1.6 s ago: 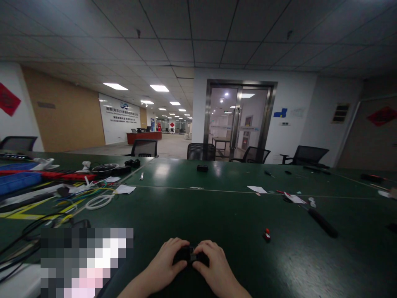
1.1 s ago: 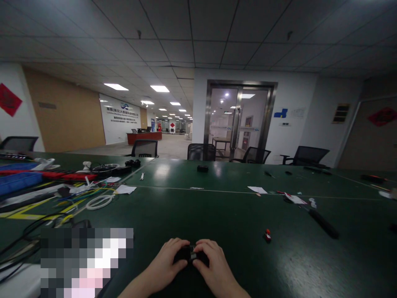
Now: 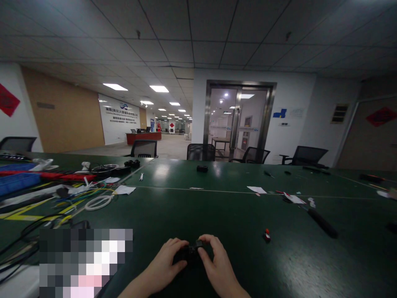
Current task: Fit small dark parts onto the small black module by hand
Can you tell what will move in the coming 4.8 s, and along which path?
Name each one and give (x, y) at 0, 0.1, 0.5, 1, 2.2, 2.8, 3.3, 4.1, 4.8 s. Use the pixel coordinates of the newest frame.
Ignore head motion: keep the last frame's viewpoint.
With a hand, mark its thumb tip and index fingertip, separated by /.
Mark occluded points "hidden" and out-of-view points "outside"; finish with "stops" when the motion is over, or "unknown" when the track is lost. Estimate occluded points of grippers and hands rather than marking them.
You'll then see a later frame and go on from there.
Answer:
small dark metallic part: (199, 244) (202, 242) (209, 234) (218, 230) (219, 231) (200, 245) (194, 255) stops
left hand: (183, 265)/(191, 248) (183, 264)/(191, 247) (183, 265)/(191, 247) (183, 264)/(190, 246) (184, 264)/(190, 246) (183, 265)/(190, 247) (184, 265)/(191, 247) (183, 268)/(189, 240) (181, 264)/(189, 240)
right hand: (202, 249)/(198, 241) (203, 247)/(200, 238) (209, 239)/(209, 228) (218, 233)/(218, 224) (217, 233)/(218, 225) (200, 250)/(197, 242) (197, 262)/(191, 254) (198, 265)/(195, 243) (199, 265)/(195, 243)

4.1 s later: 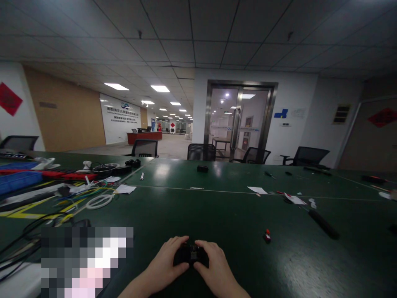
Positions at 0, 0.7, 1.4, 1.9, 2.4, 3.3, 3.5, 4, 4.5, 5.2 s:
small black module: (190, 254) (191, 253) (193, 250) (192, 248) (193, 249) (192, 251) (192, 249) stops
left hand: (183, 268)/(190, 240) (182, 264)/(190, 240) (184, 258)/(191, 239) (182, 257)/(190, 239) (182, 257)/(190, 238) (181, 258)/(189, 239) (182, 256)/(189, 237) (184, 254)/(189, 237) (183, 251)/(188, 234) (188, 254)/(188, 233)
right hand: (199, 265)/(195, 243) (200, 265)/(196, 243) (200, 260)/(198, 240) (202, 258)/(197, 241) (201, 257)/(198, 243) (200, 259)/(198, 246) (200, 256)/(199, 243) (200, 253)/(199, 240) stops

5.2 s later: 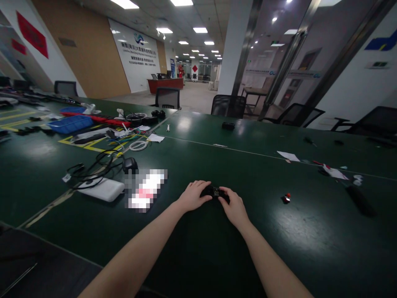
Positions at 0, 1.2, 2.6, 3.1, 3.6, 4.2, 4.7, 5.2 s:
small dark metallic part: (216, 194) (218, 195) (245, 187) (253, 186) (252, 186) (227, 188) (218, 194) (218, 195)
right hand: (221, 198)/(220, 189) (219, 200)/(217, 193) (245, 190)/(246, 184) (252, 189)/(256, 184) (251, 190)/(253, 185) (229, 192)/(228, 185) (219, 199)/(217, 193) (219, 201)/(218, 190)

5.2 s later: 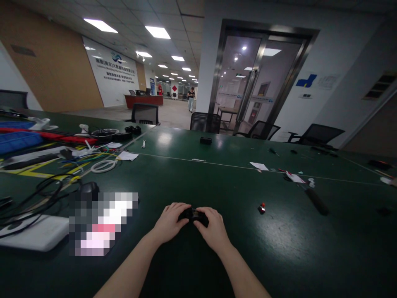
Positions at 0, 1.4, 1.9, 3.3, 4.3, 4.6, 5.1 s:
small dark metallic part: (195, 215) (195, 215) (194, 215) (195, 217) (206, 207) (215, 202) (228, 201)
right hand: (197, 222)/(196, 210) (199, 221)/(198, 209) (199, 221)/(199, 208) (198, 222)/(195, 214) (208, 212)/(206, 204) (216, 206)/(216, 199) (229, 203)/(228, 199)

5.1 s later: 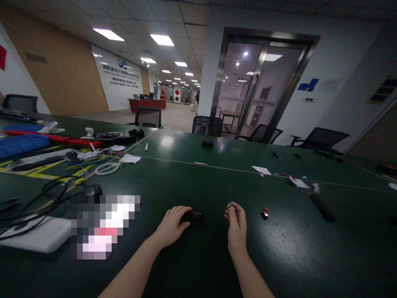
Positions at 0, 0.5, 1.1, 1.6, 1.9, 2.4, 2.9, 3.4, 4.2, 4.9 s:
small dark metallic part: (230, 205) (233, 205) (233, 204) (229, 203) (220, 204) (196, 219) stops
right hand: (231, 207)/(230, 203) (234, 208)/(235, 203) (234, 208)/(236, 202) (229, 207)/(231, 202) (221, 209)/(222, 202) (200, 224)/(195, 218) (199, 226)/(194, 215) (202, 226)/(201, 210) (200, 226)/(198, 215) (198, 225)/(196, 217)

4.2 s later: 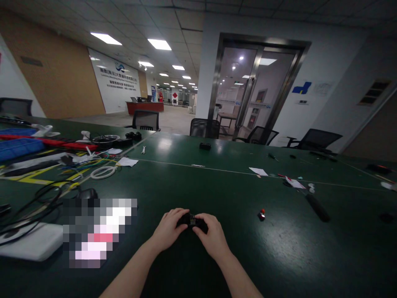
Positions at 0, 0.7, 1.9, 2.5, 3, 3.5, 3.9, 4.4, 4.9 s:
small dark metallic part: (193, 222) (193, 222) (194, 220) (201, 214) (212, 209) (219, 208) stops
right hand: (197, 229)/(195, 218) (195, 227)/(193, 220) (197, 224)/(194, 218) (202, 220)/(201, 211) (211, 214)/(212, 206) (219, 212)/(219, 205) stops

